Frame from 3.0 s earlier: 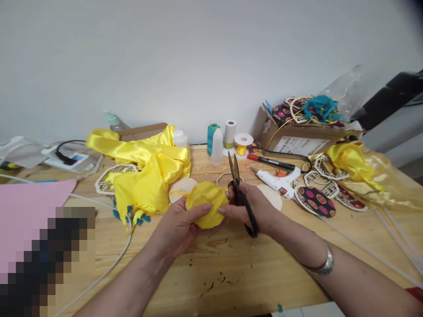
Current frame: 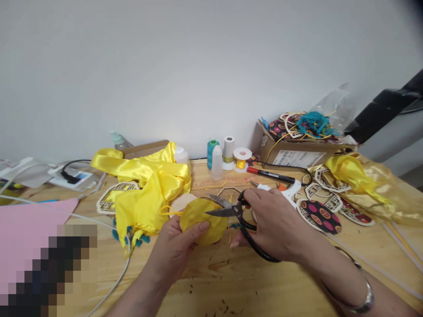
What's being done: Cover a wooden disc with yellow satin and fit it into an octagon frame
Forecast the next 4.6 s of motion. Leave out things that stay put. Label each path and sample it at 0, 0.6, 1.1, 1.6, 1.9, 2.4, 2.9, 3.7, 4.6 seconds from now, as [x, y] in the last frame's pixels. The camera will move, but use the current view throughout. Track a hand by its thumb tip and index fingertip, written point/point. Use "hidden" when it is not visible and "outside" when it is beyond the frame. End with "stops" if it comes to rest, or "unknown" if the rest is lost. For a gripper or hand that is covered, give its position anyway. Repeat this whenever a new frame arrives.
yellow satin-covered disc: [204, 221] [204, 222] [204, 222] [203, 222] [203, 223] [203, 222] [205, 224] [205, 226] [208, 230]
black-handled scissors: [243, 219] [243, 218] [242, 218] [242, 215] [243, 214] [248, 209] [245, 201] [240, 215] [243, 217]
left hand: [209, 222]/[211, 211] [211, 222]/[212, 213] [211, 223]/[213, 212] [210, 222]/[213, 208] [211, 223]/[213, 212] [211, 221]/[211, 209] [212, 224]/[213, 212] [213, 227]/[215, 214] [216, 231]/[219, 219]
right hand: [231, 229]/[246, 211] [230, 227]/[245, 211] [230, 226]/[250, 217] [234, 222]/[253, 217] [235, 217]/[255, 216] [234, 218]/[253, 214] [230, 211]/[243, 202] [230, 231]/[239, 217] [234, 227]/[253, 224]

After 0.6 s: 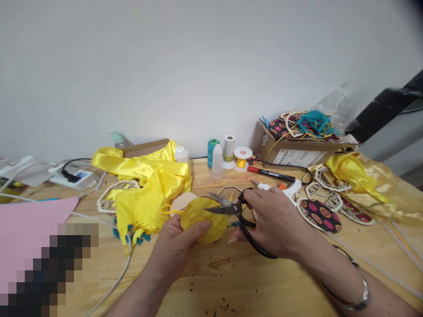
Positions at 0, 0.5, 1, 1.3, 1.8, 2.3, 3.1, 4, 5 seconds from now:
yellow satin-covered disc: [204, 220] [204, 220] [204, 221] [204, 222] [204, 220] [206, 223] [206, 225] [208, 229] [210, 237]
black-handled scissors: [243, 217] [242, 216] [243, 214] [244, 213] [248, 208] [246, 200] [241, 214] [244, 215] [247, 219]
left hand: [211, 221]/[213, 212] [212, 221]/[214, 211] [211, 221]/[213, 207] [211, 222]/[213, 210] [212, 220]/[212, 208] [212, 222]/[214, 210] [214, 226]/[216, 213] [217, 229]/[219, 218] [216, 240]/[220, 230]
right hand: [230, 226]/[245, 210] [231, 225]/[250, 216] [234, 221]/[254, 216] [236, 216]/[256, 215] [235, 217]/[254, 213] [231, 210]/[243, 201] [230, 230]/[240, 215] [235, 226]/[254, 223] [242, 233]/[256, 220]

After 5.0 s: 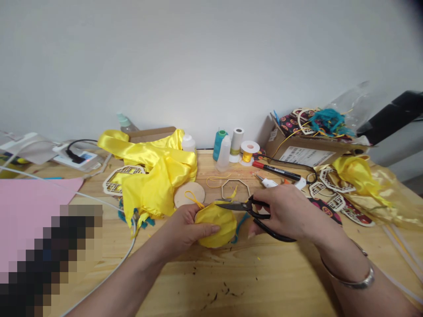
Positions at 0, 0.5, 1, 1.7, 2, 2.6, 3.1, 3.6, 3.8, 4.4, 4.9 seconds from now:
yellow satin-covered disc: [215, 225] [217, 229] [217, 233] [218, 235] [219, 236] [221, 236] [222, 235] [221, 230] [219, 226] [216, 219] [213, 214]
black-handled scissors: [252, 211] [249, 213] [250, 215] [253, 214] [256, 192] [236, 211] [241, 205] [257, 196] [240, 205] [252, 199] [243, 203]
left hand: [222, 228]/[225, 219] [226, 234]/[229, 221] [225, 238]/[229, 226] [225, 242]/[230, 229] [225, 242]/[230, 230] [233, 235]/[233, 233] [231, 239]/[233, 230] [227, 233]/[231, 223] [226, 230]/[230, 218] [223, 222]/[225, 210] [219, 215]/[222, 204]
right hand: [246, 224]/[261, 213] [243, 229]/[258, 215] [243, 227]/[264, 217] [252, 215]/[267, 213] [241, 209]/[251, 206] [223, 222]/[238, 205] [230, 211]/[243, 202] [235, 195]/[248, 197] [227, 211]/[242, 203] [234, 196]/[247, 198] [230, 202]/[243, 202]

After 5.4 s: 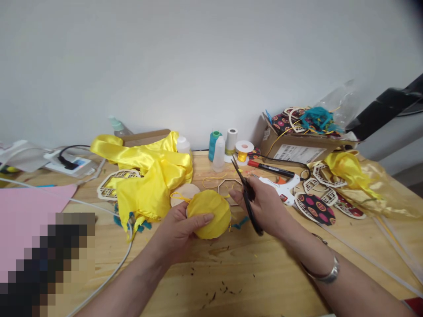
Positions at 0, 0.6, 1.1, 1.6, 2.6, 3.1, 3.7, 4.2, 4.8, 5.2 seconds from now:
yellow satin-covered disc: [209, 214] [206, 211] [205, 210] [206, 210] [204, 209] [206, 212] [210, 217] [210, 219] [214, 225] [221, 238]
black-handled scissors: [247, 195] [244, 207] [242, 209] [241, 207] [242, 206] [243, 204] [241, 205] [246, 206] [255, 193] [241, 203]
left hand: [214, 214]/[216, 204] [213, 210]/[215, 200] [212, 210]/[214, 196] [213, 210]/[215, 197] [212, 209]/[214, 199] [213, 212]/[216, 201] [216, 218]/[218, 206] [217, 221]/[219, 209] [222, 228]/[225, 217] [226, 241]/[226, 228]
right hand: [232, 193]/[246, 197] [233, 213]/[243, 205] [231, 213]/[243, 206] [231, 212]/[248, 209] [232, 209]/[252, 210] [232, 211]/[246, 202] [233, 211]/[248, 206] [238, 210]/[256, 205] [242, 202]/[255, 202] [226, 230]/[236, 218]

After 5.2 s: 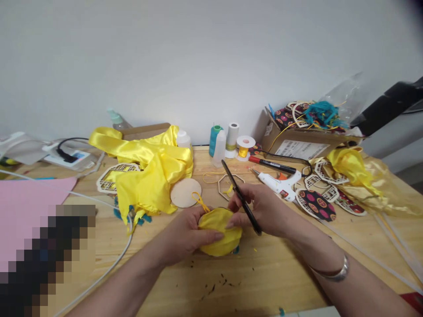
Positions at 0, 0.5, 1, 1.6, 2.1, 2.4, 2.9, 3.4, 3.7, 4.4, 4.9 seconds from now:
yellow satin-covered disc: [220, 232] [221, 244] [221, 232] [215, 213] [213, 212] [205, 204] stops
black-handled scissors: [241, 198] [236, 206] [241, 195] [244, 187] [244, 186] [254, 178] [246, 190] [243, 194] stops
left hand: [225, 235]/[225, 222] [225, 249]/[229, 225] [219, 218]/[229, 214] [222, 215]/[223, 204] [220, 212]/[222, 205] [212, 203]/[213, 195] [211, 203]/[211, 196] [212, 205]/[212, 195] stops
right hand: [226, 224]/[235, 212] [224, 233]/[236, 221] [225, 222]/[238, 209] [224, 203]/[237, 198] [222, 204]/[237, 196] [235, 189]/[249, 191] [236, 203]/[250, 194] [237, 203]/[249, 193] [236, 204]/[248, 193] [238, 201]/[252, 196] [240, 197]/[256, 196]

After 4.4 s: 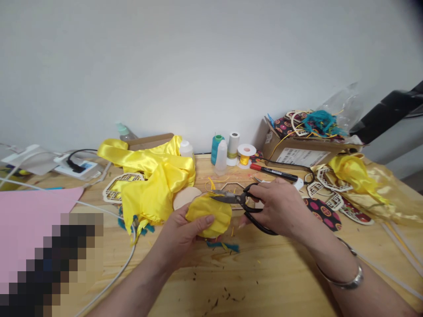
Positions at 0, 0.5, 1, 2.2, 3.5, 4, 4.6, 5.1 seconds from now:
yellow satin-covered disc: [209, 216] [209, 215] [210, 216] [211, 215] [204, 211] [208, 216] [213, 222] [214, 223]
black-handled scissors: [245, 203] [246, 203] [246, 205] [255, 190] [334, 209] stops
right hand: [241, 210]/[255, 205] [242, 206]/[258, 205] [241, 210]/[255, 204] [247, 192]/[263, 199] [336, 202]/[345, 213] [202, 313]/[183, 243] [210, 292]/[203, 225] [236, 187]/[238, 170]

